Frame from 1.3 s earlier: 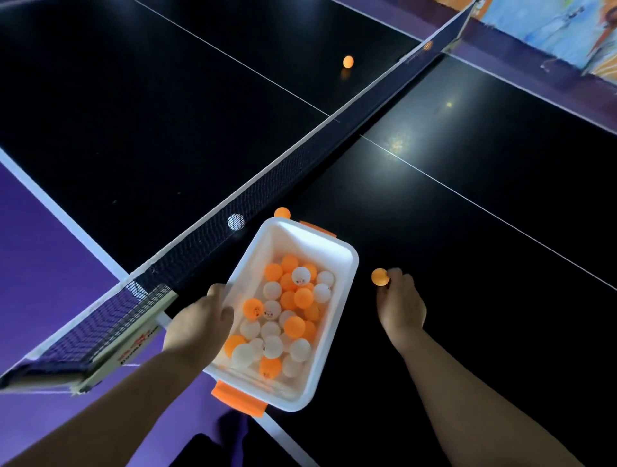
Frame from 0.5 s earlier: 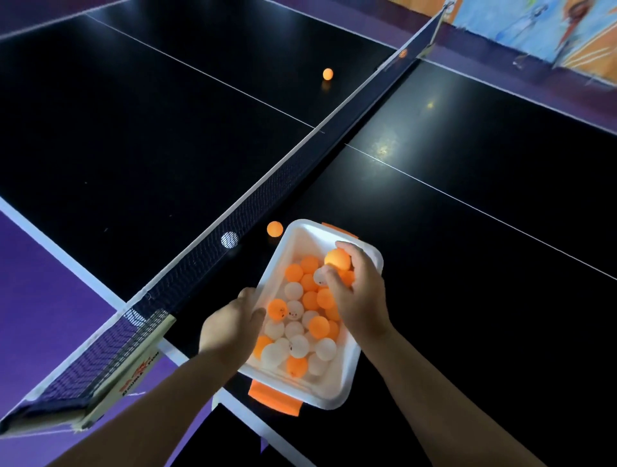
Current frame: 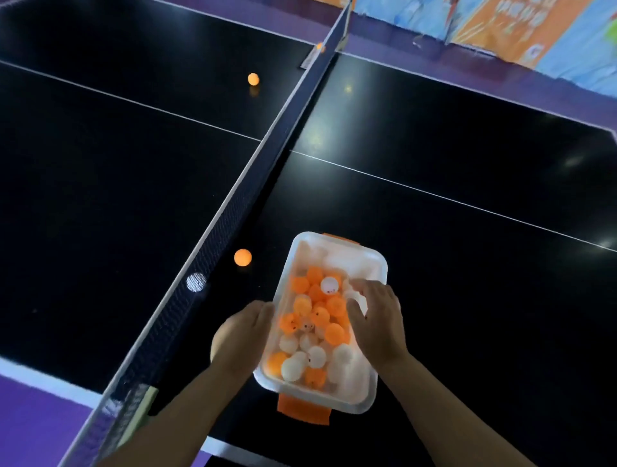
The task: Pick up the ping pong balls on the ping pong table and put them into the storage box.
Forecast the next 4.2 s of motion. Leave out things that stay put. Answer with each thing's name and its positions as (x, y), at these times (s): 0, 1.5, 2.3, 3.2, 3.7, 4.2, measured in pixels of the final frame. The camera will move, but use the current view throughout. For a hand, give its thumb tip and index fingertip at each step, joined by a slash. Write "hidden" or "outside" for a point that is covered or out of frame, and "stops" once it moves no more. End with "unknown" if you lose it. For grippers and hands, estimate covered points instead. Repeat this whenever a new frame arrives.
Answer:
white storage box with orange latches: (322, 324) (323, 321) (317, 323) (328, 332) (224, 371) outside
white ping pong ball: (196, 282) (196, 282) (179, 207) hidden hidden hidden
left hand: (270, 302)/(273, 318) (192, 217)/(203, 208) (181, 199)/(185, 201) (281, 322)/(276, 325) (145, 383)/(135, 388) unknown
right hand: (350, 299)/(349, 285) (332, 291)/(324, 293) (306, 286)/(297, 286) (370, 353)/(364, 334) (306, 351)/(280, 339) outside

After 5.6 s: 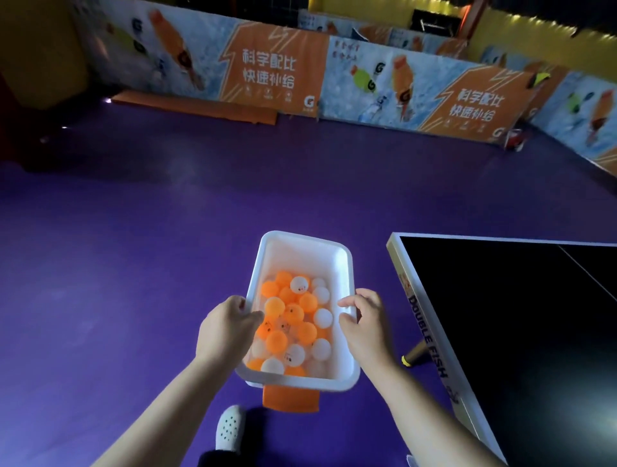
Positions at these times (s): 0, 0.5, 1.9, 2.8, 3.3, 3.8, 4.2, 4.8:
white storage box with orange latches: (299, 313) (307, 187) (400, 120) (501, 138) (562, 148) outside outside outside
left hand: (253, 315)/(242, 319) (279, 181)/(273, 185) (391, 112)/(392, 110) (495, 129)/(495, 128) (557, 141)/(557, 138) outside outside outside
right hand: (346, 315)/(338, 307) (337, 198)/(331, 189) (410, 128)/(410, 130) (510, 149)/(513, 146) (569, 157)/(573, 155) outside outside outside

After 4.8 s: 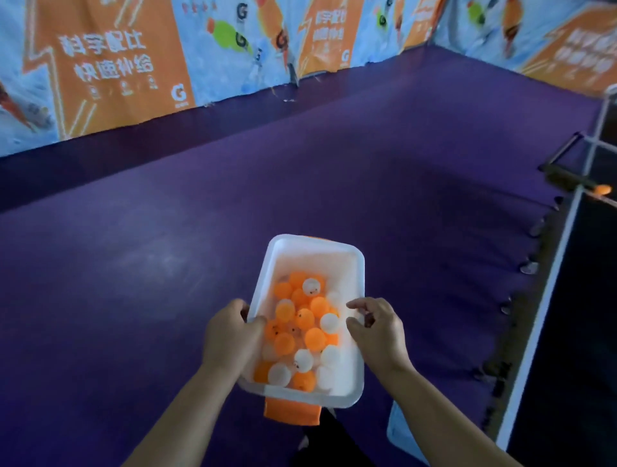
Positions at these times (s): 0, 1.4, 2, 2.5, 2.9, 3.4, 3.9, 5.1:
white storage box with orange latches: (307, 323) (483, 141) (553, 147) (576, 151) (576, 152) (578, 149) (596, 140) outside
orange ping pong ball: (602, 190) (602, 190) (602, 190) (595, 200) (588, 224) outside outside outside
left hand: (259, 317)/(251, 322) (468, 126)/(466, 125) (538, 132)/(536, 132) (560, 138)/(556, 139) (561, 141)/(560, 141) (569, 139)/(570, 138) (595, 129)/(595, 129) outside
right hand: (350, 321)/(346, 306) (502, 154)/(525, 148) (571, 157)/(589, 156) (612, 177)/(614, 172) (610, 191)/(603, 185) outside outside outside

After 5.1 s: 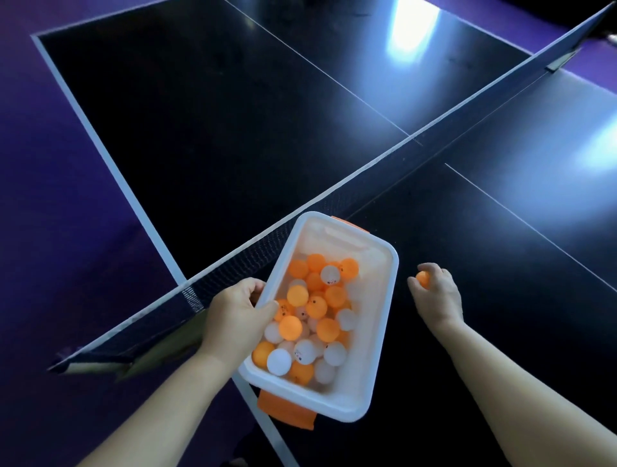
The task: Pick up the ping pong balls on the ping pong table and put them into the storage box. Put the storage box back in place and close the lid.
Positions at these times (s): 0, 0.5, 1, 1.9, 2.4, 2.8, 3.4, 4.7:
white storage box with orange latches: (320, 316) (281, 441) outside outside outside outside outside outside
orange ping pong ball: (423, 279) (302, 415) hidden hidden hidden hidden hidden hidden
left hand: (275, 303)/(276, 299) (215, 415)/(216, 409) outside outside outside outside outside outside
right hand: (414, 278)/(419, 267) (341, 406)/(353, 366) outside outside outside outside outside outside

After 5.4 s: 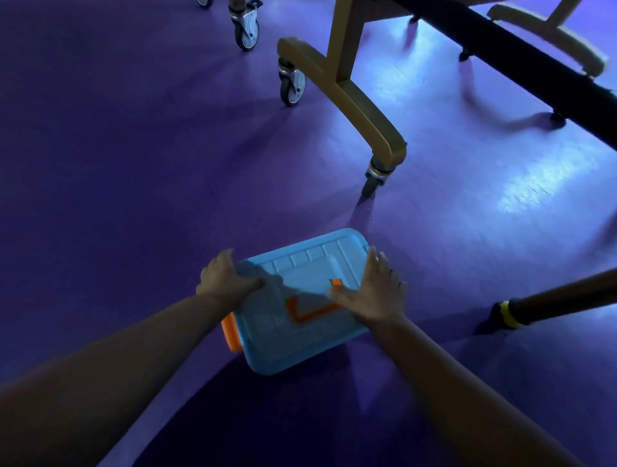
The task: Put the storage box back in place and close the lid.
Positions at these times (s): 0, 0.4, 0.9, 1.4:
left hand: (264, 282)/(231, 254) (242, 312)/(237, 311) (237, 310)/(240, 323) (251, 300)/(243, 309)
right hand: (328, 286)/(376, 248) (363, 266)/(368, 280) (374, 264)/(374, 261) (383, 287)/(384, 290)

